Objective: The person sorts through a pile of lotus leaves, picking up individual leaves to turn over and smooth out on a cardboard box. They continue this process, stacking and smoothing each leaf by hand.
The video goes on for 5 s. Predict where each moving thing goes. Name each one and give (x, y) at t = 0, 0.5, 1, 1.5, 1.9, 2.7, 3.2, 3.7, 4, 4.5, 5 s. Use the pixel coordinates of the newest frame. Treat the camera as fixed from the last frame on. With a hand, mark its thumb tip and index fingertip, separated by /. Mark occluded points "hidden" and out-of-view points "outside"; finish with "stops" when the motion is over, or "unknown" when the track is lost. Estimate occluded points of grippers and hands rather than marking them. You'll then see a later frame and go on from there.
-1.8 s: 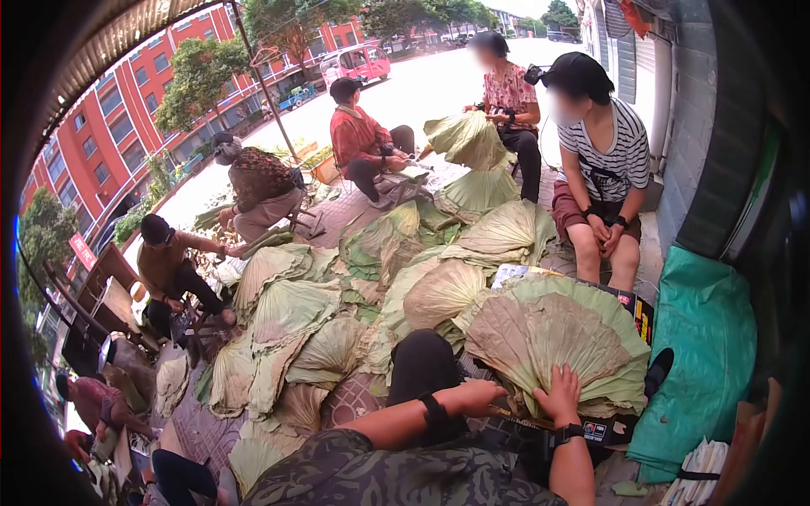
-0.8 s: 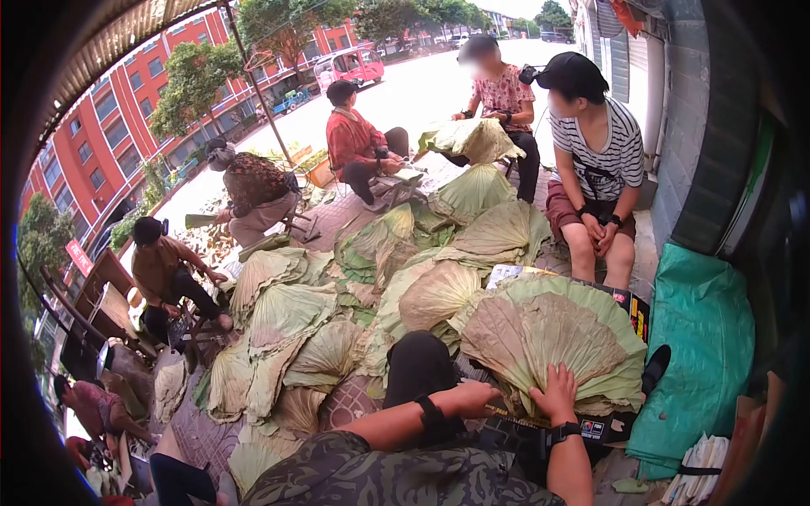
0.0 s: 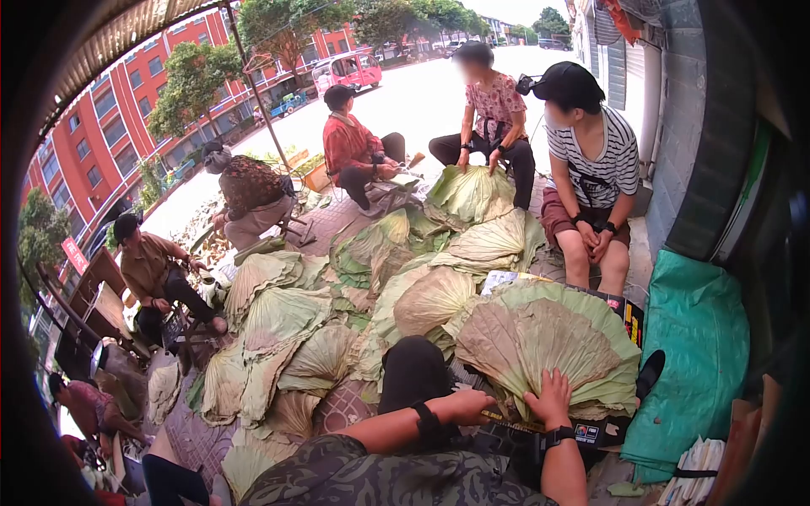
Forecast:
left hand: (485, 423)/(494, 404) (485, 427)/(492, 410) (484, 427)/(492, 411) (484, 429)/(492, 413) (481, 429)/(490, 413) (478, 431)/(489, 415) (481, 425)/(491, 410) (497, 406)/(500, 395) (504, 391)/(500, 392) (507, 390)/(505, 398) (511, 390)/(513, 392)

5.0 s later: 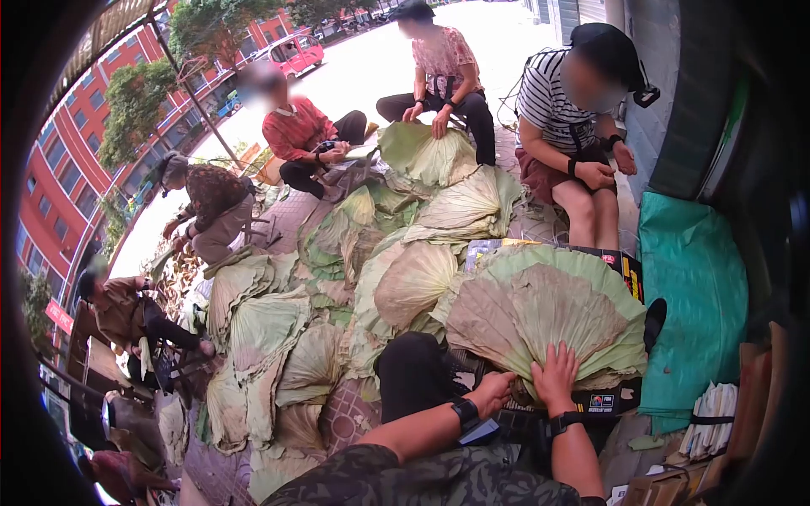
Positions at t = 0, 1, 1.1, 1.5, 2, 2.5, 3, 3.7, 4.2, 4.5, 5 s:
left hand: (517, 371)/(519, 373) (522, 371)/(525, 367) (523, 370)/(524, 369) (524, 374)/(527, 383) (519, 380)/(521, 393) (499, 370)/(503, 375) (488, 342)/(492, 345) (489, 318)/(496, 324) (482, 322)/(486, 325) (486, 323)/(488, 325) (493, 331)/(494, 332)

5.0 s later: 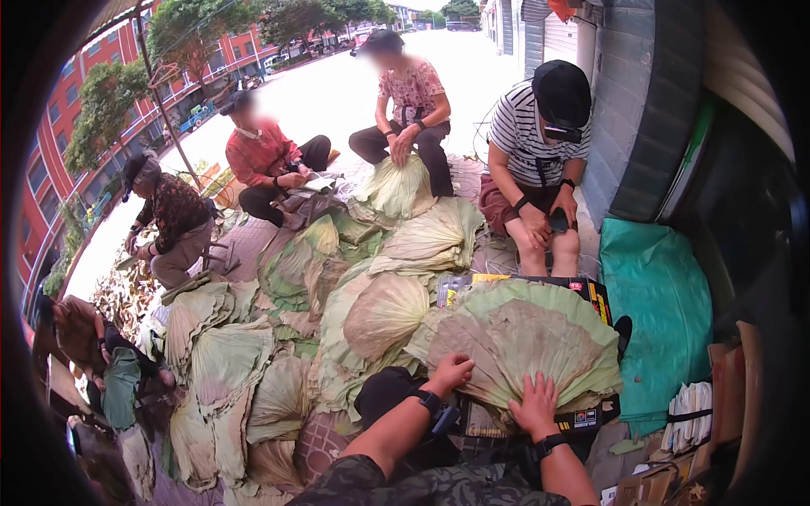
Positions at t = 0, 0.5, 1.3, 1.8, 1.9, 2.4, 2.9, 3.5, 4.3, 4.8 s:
left hand: (474, 362)/(473, 362) (479, 384)/(476, 372) (478, 386)/(477, 375) (478, 387)/(477, 374) (478, 387)/(477, 374) (478, 387)/(477, 374) (479, 387)/(477, 374) (474, 392)/(479, 371) (478, 404)/(486, 377) (483, 399)/(481, 388)

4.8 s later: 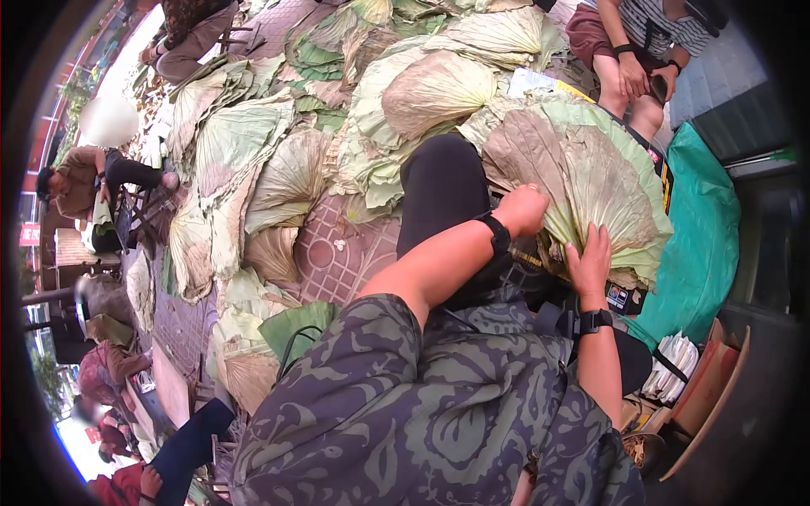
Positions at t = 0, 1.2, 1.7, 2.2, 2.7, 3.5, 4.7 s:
tan and pale green folded lotus leaf: (437, 92) (438, 88) (437, 88) (454, 50) (604, 179) (623, 189) (612, 198)
left hand: (536, 220)/(537, 205) (450, 99)/(458, 108) (451, 103)/(461, 106) (482, 56)/(486, 58) (583, 210)/(585, 211) (585, 167)/(584, 161) (548, 173)/(545, 168)
right hand: (570, 245)/(593, 223) (569, 246)/(594, 226) (565, 250)/(592, 231) (565, 248)/(592, 230) (564, 246)/(587, 228) (643, 233)/(652, 224) (555, 249)/(574, 227)

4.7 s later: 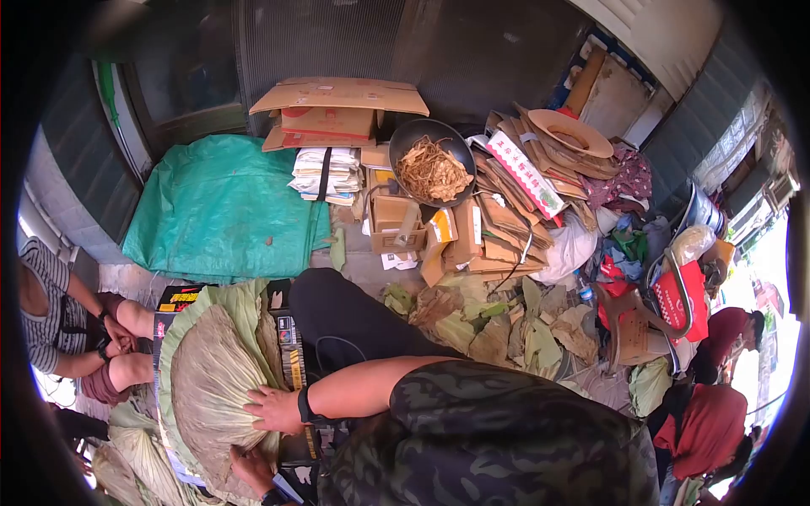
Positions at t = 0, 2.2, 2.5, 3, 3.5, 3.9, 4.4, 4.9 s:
tan and pale green folded lotus leaf: (215, 377) (221, 406) stops

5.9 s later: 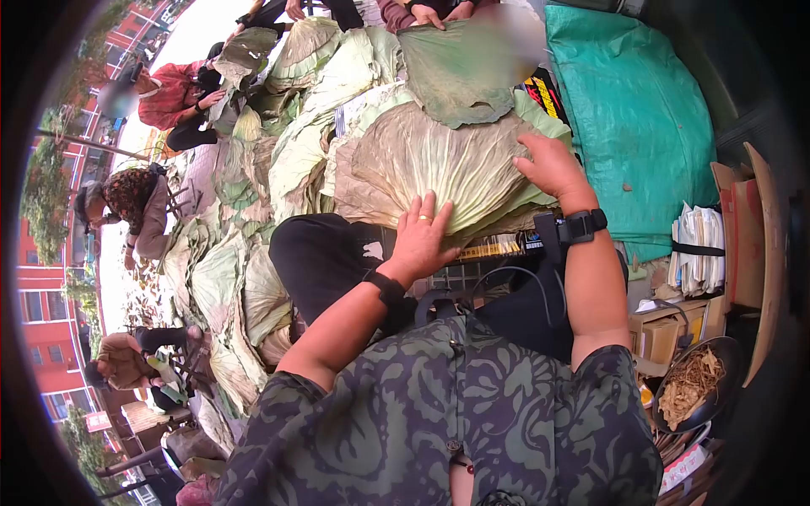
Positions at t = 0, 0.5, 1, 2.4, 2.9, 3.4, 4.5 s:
left hand: (453, 245)/(444, 194) (449, 252)/(449, 203) (447, 236)/(450, 198) (453, 235)/(451, 200) (394, 194)/(390, 190) (390, 187)/(386, 188) (409, 177)/(395, 151)
right hand: (517, 160)/(521, 144) (504, 170)/(507, 152) (488, 172)/(488, 150) (547, 127)/(553, 114) (463, 216)/(459, 186) (451, 242)/(430, 206) (451, 238)/(430, 208)

